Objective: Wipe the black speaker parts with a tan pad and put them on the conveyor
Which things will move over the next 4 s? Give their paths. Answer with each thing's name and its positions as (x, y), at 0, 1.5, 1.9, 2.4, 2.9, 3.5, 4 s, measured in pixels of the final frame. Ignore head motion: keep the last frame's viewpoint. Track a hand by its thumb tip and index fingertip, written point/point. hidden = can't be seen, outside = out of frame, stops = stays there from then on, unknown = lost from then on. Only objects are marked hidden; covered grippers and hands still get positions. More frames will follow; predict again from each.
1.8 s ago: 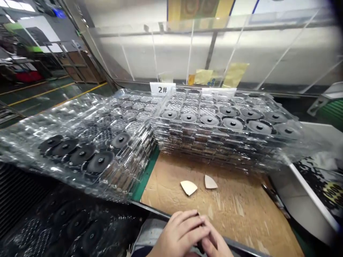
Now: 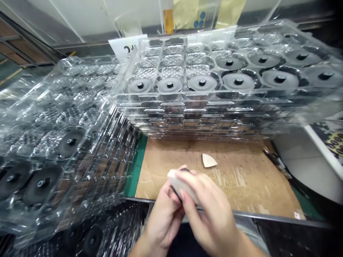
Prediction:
black speaker part: (180, 186) hidden (178, 198) (178, 195) (189, 211) (195, 205) hidden
tan wedge-shaped pad: (182, 186) (184, 178) (183, 189) (181, 205) (195, 196) (214, 180) (182, 195)
right hand: (193, 194)/(183, 175) (196, 192)/(180, 183) (198, 193)/(191, 188) (185, 210)/(169, 200) (213, 208)/(194, 197) (218, 187)/(212, 176) (210, 204)/(190, 194)

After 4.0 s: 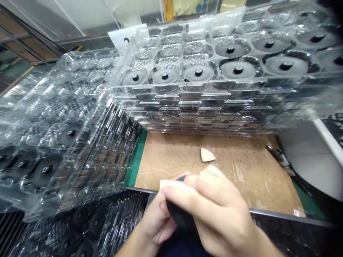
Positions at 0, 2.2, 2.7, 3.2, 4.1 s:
black speaker part: hidden (178, 192) (177, 199) (176, 207) (179, 192)
tan wedge-shaped pad: (171, 186) (201, 184) (178, 179) (171, 199) (188, 181)
right hand: (196, 195)/(177, 184) (200, 181)/(194, 174) (185, 191)/(166, 191) (186, 204)/(169, 207) (194, 198)/(185, 176)

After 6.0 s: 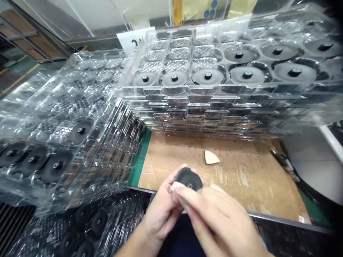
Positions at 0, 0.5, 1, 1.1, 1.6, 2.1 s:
black speaker part: (189, 186) (182, 190) (187, 216) (184, 210) (170, 197) (172, 186)
tan wedge-shaped pad: (181, 193) (196, 198) (183, 196) (195, 177) (185, 168) (185, 168)
left hand: (184, 189)/(187, 169) (181, 197)/(182, 170) (175, 191)/(197, 200) (174, 194)/(196, 194) (153, 188)/(180, 183) (182, 207)/(153, 163)
right hand: (195, 208)/(180, 189) (208, 208)/(190, 192) (188, 202)/(173, 206) (196, 178)/(182, 177) (192, 172)/(188, 163) (197, 182)/(191, 176)

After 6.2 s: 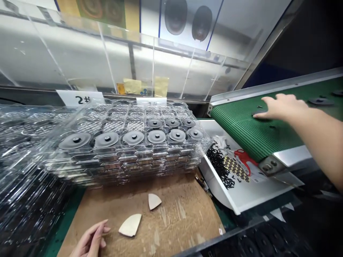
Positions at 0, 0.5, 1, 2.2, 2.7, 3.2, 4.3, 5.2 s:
tan wedge-shaped pad: (131, 226) (131, 226) (131, 226) outside (127, 239) (111, 235) (110, 238) (103, 250)
black speaker part: (262, 112) (217, 170) outside outside outside outside (112, 253) outside

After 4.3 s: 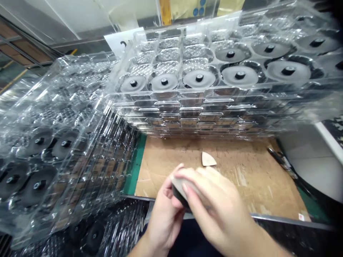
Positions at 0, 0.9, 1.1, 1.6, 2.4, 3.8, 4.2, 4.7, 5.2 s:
tan wedge-shaped pad: (183, 186) (187, 202) (207, 172) (196, 199) (200, 186) (210, 180) (211, 195) (195, 195) (209, 185)
black speaker part: (182, 195) (188, 203) (179, 204) (191, 209) (166, 194) (181, 207) (182, 199) (179, 195) (178, 184)
left hand: (182, 194)/(179, 167) (185, 192)/(193, 176) (168, 210)/(182, 177) (174, 210)/(191, 182) (160, 208)/(161, 171) (164, 214)/(186, 179) (165, 207)/(183, 175) (170, 205)/(174, 172) (170, 191)/(172, 165)
right hand: (188, 194)/(174, 182) (204, 208)/(182, 212) (209, 177)/(203, 163) (227, 207)/(216, 186) (203, 189)/(193, 175) (215, 184)/(208, 172) (211, 196)/(204, 187) (204, 206)/(190, 192) (211, 190)/(205, 179)

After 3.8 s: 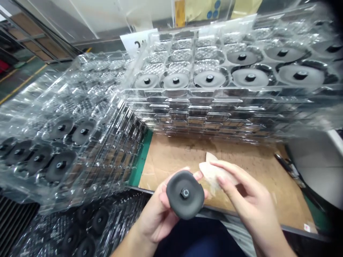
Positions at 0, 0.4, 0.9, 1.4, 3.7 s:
tan wedge-shaped pad: (214, 175) (213, 192) (199, 187) (212, 182) (186, 195)
black speaker part: (185, 194) (186, 189) (183, 185) (183, 176) hidden
left hand: (170, 197)/(191, 172) (171, 192)/(188, 168) (175, 192)/(179, 165) (175, 180)/(178, 159) unknown
right hand: (219, 179)/(212, 167) (213, 193)/(207, 184) (207, 197)/(194, 184) (214, 187)/(209, 176) (210, 212)/(187, 205)

